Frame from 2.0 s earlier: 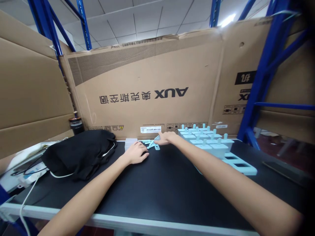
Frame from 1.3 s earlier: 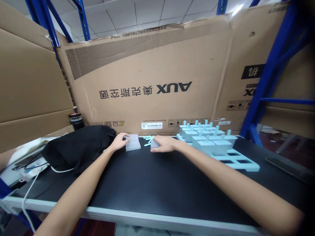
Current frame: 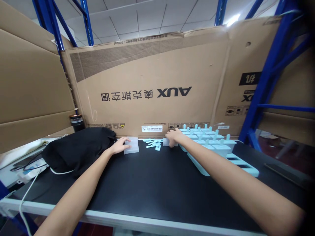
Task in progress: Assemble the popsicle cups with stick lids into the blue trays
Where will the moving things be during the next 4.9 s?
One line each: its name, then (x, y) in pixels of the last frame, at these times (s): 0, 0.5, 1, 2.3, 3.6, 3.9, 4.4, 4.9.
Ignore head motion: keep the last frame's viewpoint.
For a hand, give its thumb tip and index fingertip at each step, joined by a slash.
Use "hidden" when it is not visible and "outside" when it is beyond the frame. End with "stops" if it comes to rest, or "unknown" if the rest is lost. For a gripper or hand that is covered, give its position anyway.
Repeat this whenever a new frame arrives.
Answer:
translucent popsicle cup: (166, 142) (159, 142) (168, 141) stops
pile of light blue stick lids: (153, 144) (153, 144) (153, 144) (147, 146) (151, 144) (149, 144) (147, 144) (145, 144)
right hand: (172, 146)/(167, 140) (163, 147)/(161, 139) (175, 144)/(170, 140) (149, 150)/(148, 149) (152, 150)/(154, 147) (151, 150)/(151, 146) (150, 150)/(149, 146) (143, 149)/(143, 146)

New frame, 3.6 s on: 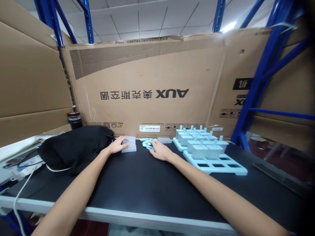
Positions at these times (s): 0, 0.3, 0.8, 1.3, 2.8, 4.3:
left hand: (128, 145)/(128, 141) (128, 145)/(128, 141) (128, 145)/(128, 141) (128, 145)/(128, 141) (128, 145)/(128, 141) (156, 149)/(154, 146)
right hand: (149, 149)/(151, 146) (148, 149)/(149, 145) (147, 149)/(147, 145) (141, 147)/(141, 145) (173, 140)/(170, 136) (207, 161)/(211, 164)

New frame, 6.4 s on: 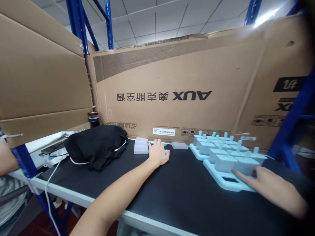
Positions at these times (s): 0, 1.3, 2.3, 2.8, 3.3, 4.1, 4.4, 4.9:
translucent popsicle cup: (245, 167) (255, 149) (184, 140) (166, 138) (164, 140) (160, 142) (152, 139) (156, 137)
light blue stick lid: (247, 159) (267, 138) (182, 139) (162, 139) (159, 145) hidden hidden hidden
left hand: (170, 150)/(164, 144) (156, 149)/(155, 148) (164, 164)/(163, 162) (157, 146)/(154, 147) (150, 141)/(150, 141) (140, 142)/(141, 140) (144, 144)/(142, 141) (144, 147)/(143, 141)
right hand: (237, 170)/(255, 180) (242, 149)/(252, 150) unknown

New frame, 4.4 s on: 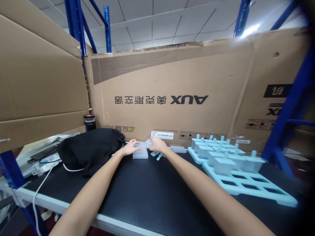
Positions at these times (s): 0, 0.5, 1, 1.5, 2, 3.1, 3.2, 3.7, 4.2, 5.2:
translucent popsicle cup: (149, 143) (154, 141) (150, 142) (144, 144) (161, 149) (164, 151) (165, 151) (163, 150) (164, 147) (176, 152)
right hand: (151, 149)/(150, 141) (155, 147)/(154, 140) (151, 147)/(150, 141) (150, 149)/(148, 143) (161, 153)/(157, 147) (167, 156)/(163, 150) (167, 156)/(162, 150) (164, 154)/(161, 149) (160, 152)/(162, 144) (182, 162)/(176, 151)

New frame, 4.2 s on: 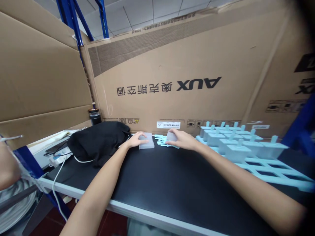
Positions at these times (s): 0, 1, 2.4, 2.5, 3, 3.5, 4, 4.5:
translucent popsicle cup: (172, 137) (185, 142) (185, 140) (184, 140) (190, 144) stops
translucent popsicle cup: (236, 154) (236, 154) (236, 154) (236, 154) (236, 154) (239, 156) (239, 153) (225, 141)
light blue stick lid: (239, 147) (239, 147) (239, 147) (239, 147) (239, 147) (239, 148) (242, 143) (224, 132)
right hand: (168, 141)/(170, 134) (191, 150)/(185, 140) (191, 147)/(185, 141) (190, 146)/(184, 141) (241, 141)/(245, 133) (227, 154)/(245, 160) (227, 151)/(241, 159) (213, 141)/(224, 144)

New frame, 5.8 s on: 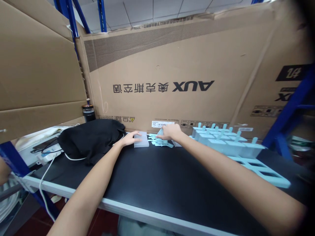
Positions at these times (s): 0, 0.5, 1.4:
translucent popsicle cup: (161, 132) (166, 137) (180, 143)
right hand: (157, 136)/(164, 132) (167, 143)/(166, 135) (187, 152)/(181, 146)

